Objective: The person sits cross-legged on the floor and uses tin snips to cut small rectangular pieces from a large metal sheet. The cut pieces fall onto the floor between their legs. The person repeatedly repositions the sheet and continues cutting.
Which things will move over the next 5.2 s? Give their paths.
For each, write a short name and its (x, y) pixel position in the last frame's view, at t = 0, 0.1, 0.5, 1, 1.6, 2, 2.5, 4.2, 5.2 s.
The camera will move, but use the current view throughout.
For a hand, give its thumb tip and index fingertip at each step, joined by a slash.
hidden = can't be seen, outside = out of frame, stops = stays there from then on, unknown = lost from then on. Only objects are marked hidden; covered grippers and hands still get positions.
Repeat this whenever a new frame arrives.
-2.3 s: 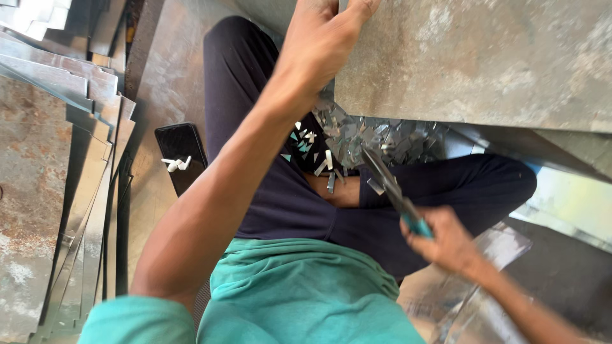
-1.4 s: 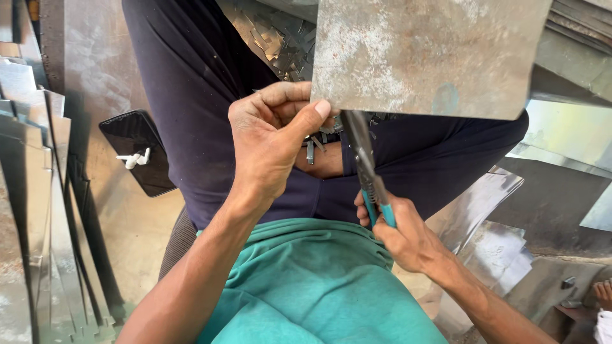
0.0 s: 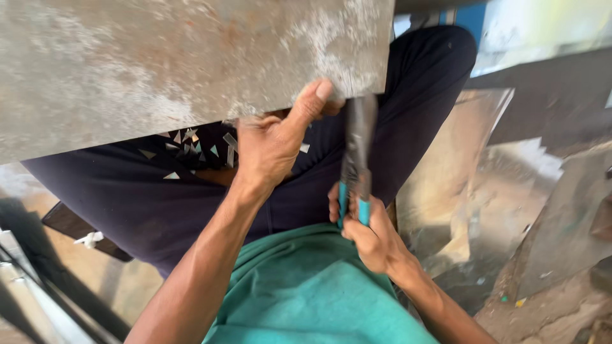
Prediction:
tin snips with teal handles: (357, 164) (347, 156) (348, 155) (321, 175) (295, 170) (311, 166) (339, 166) (315, 156) (311, 158)
gray metal sheet with white patches: (191, 62) (193, 65) (195, 71) (200, 39) (190, 43) (209, 39) (155, 26) outside outside
left hand: (315, 92)/(320, 85) (319, 96)/(318, 90) (323, 93)/(324, 80) (196, 157)/(158, 99) (204, 160)/(164, 103) (196, 139)/(180, 120) (306, 89)/(300, 77) outside unknown
right hand: (349, 228)/(333, 202) (345, 222)/(329, 199) (341, 219)/(328, 210) (355, 236)/(315, 196) (324, 222)/(311, 208) (341, 215)/(336, 209) (328, 228)/(309, 190) (334, 193)/(331, 188) (328, 201)/(324, 195)

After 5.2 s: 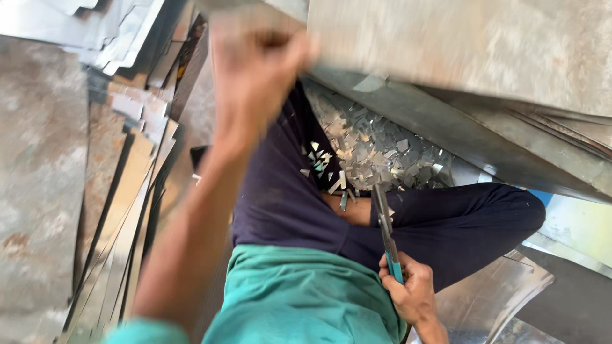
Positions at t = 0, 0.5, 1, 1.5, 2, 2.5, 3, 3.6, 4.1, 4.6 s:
tin snips with teal handles: (386, 232) (376, 177) (366, 177) (375, 183) (393, 186) (432, 263) (404, 215) (398, 213) (434, 247) (423, 241)
mottled gray metal sheet: (464, 48) (466, 44) (463, 54) (418, 75) (413, 78) (396, 100) (454, 133) (450, 140) (421, 140) (411, 132)
left hand: outside (319, 17)/(315, 16) (320, 67)/(320, 46) (303, 142)/(300, 125) (300, 128)/(291, 123) (382, 108)/(380, 129) (359, 157)/(363, 155) (365, 152)/(366, 148) (411, 151)/(401, 161) (465, 188)/(460, 180)
right hand: (384, 272)/(381, 265) (360, 216)/(359, 214) (371, 211)/(368, 210) (408, 230)/(378, 205) (431, 216)/(428, 210) (420, 306)/(415, 303) (406, 271)/(387, 245) (406, 259)/(399, 252) (419, 291)/(409, 269) (397, 280)/(389, 262)

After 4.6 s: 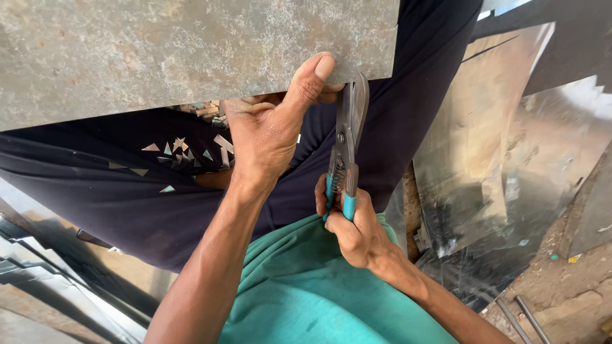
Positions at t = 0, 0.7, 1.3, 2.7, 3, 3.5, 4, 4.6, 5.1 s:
tin snips with teal handles: (345, 153) (360, 186) (295, 158) (350, 139) (352, 134) (364, 153) (381, 142) (360, 137) (271, 131)
mottled gray metal sheet: (196, 53) (226, 57) (283, 16) (178, 20) (170, 20) (144, 5) outside outside outside
left hand: (323, 76)/(320, 60) (188, 91)/(185, 74) (213, 147)/(168, 86) (329, 84)/(345, 88) (327, 83)/(341, 86) (325, 75)/(311, 74) (209, 5)/outside outside (168, 103)/(166, 84)
right hand: (335, 220)/(320, 204) (373, 244)/(348, 205) (332, 230)/(296, 180) (329, 210)/(314, 175) (333, 200)/(323, 183) (380, 190)/(376, 187) (383, 185)/(380, 186) (366, 184)/(360, 182) (294, 191)/(276, 169)

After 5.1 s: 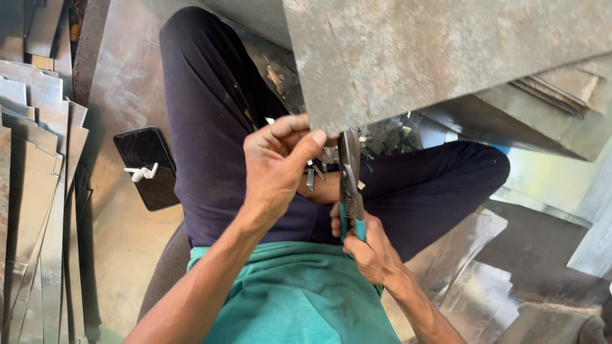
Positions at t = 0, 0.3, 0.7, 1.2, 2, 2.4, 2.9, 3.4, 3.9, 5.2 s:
tin snips with teal handles: (350, 186) (357, 182) (355, 191) (379, 214) (391, 207) (406, 203) (389, 200) (374, 222) (359, 195) (368, 220)
speckled gray metal sheet with a crease: (430, 53) (424, 62) (380, 76) (301, 101) (309, 60) (349, 82) (335, 91) (313, 89) (328, 74) (359, 94)
left hand: (321, 135)/(323, 122) (320, 140)/(322, 128) (307, 66)/(305, 120) (378, 163)/(372, 156) (408, 145)/(390, 142) (390, 136)/(389, 132) (404, 158)/(403, 154) (355, 134)/(353, 129) (291, 160)/(260, 100) (273, 110)/(274, 96)
right hand: (351, 242)/(335, 216) (362, 231)/(351, 214) (371, 234)/(365, 228) (361, 275)/(350, 229) (399, 249)/(396, 240) (384, 258)/(373, 237) (370, 251)/(361, 238) (377, 275)/(362, 248) (382, 248)/(352, 211) (379, 269)/(363, 240)

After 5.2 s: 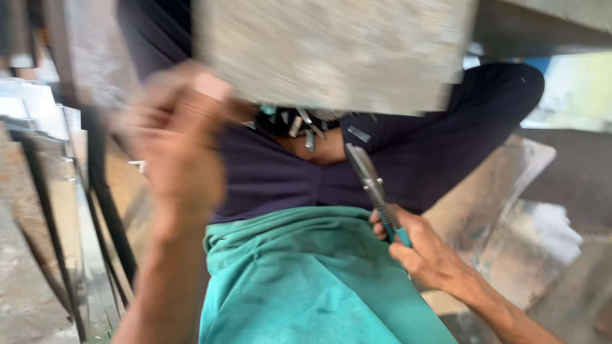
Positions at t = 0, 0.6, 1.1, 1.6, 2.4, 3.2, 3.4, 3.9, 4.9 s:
tin snips with teal handles: (377, 196) (349, 173) (364, 188) (287, 173) (320, 161) (326, 169) (331, 167) (336, 168) (384, 189)
speckled gray metal sheet with a crease: (335, 53) (401, 63) (250, 56) outside outside (15, 249) stops
metal sheet with orange rust spots: hidden hidden outside outside outside outside outside (387, 29) (250, 75)
left hand: (229, 91)/(228, 75) (291, 137)/(267, 119) (114, 94)/(131, 82) outside outside outside (245, 81)/(249, 80) (274, 131)/(275, 119) (373, 138)/(373, 127)
right hand: (394, 248)/(374, 218) (374, 225)/(369, 221) (358, 217)/(349, 211) (312, 215)/(306, 213) (338, 209)/(327, 203) (335, 219)/(325, 215) (343, 226)/(330, 210) (347, 226)/(334, 208) (373, 254)/(361, 204)

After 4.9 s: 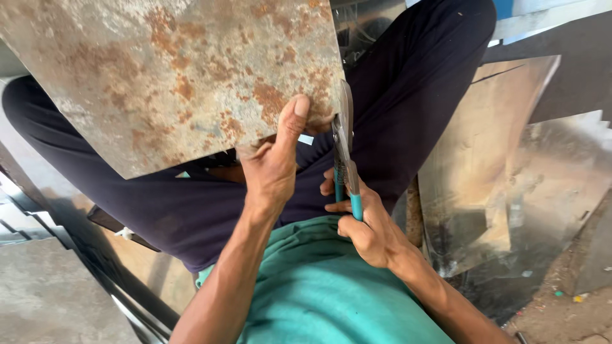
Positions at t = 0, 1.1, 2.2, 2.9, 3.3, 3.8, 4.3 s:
tin snips with teal handles: (344, 155) (380, 166) (331, 176) (302, 153) (359, 160) (352, 179) (318, 183)
metal sheet with orange rust spots: (186, 76) (168, 66) (172, 64) (250, 41) (244, 63) (229, 61) (323, 12)
left hand: (303, 106)/(304, 94) (244, 124)/(245, 121) (207, 99)/(204, 85) (184, 143)/(135, 83) (261, 149)/(251, 140) (280, 143)/(279, 138) (177, 129)/(181, 117)
right hand: (346, 227)/(327, 177) (368, 218)/(355, 212) (342, 233)/(321, 209) (340, 198)/(317, 177) (391, 203)/(382, 189) (380, 227)/(366, 211) (347, 241)/(322, 205)

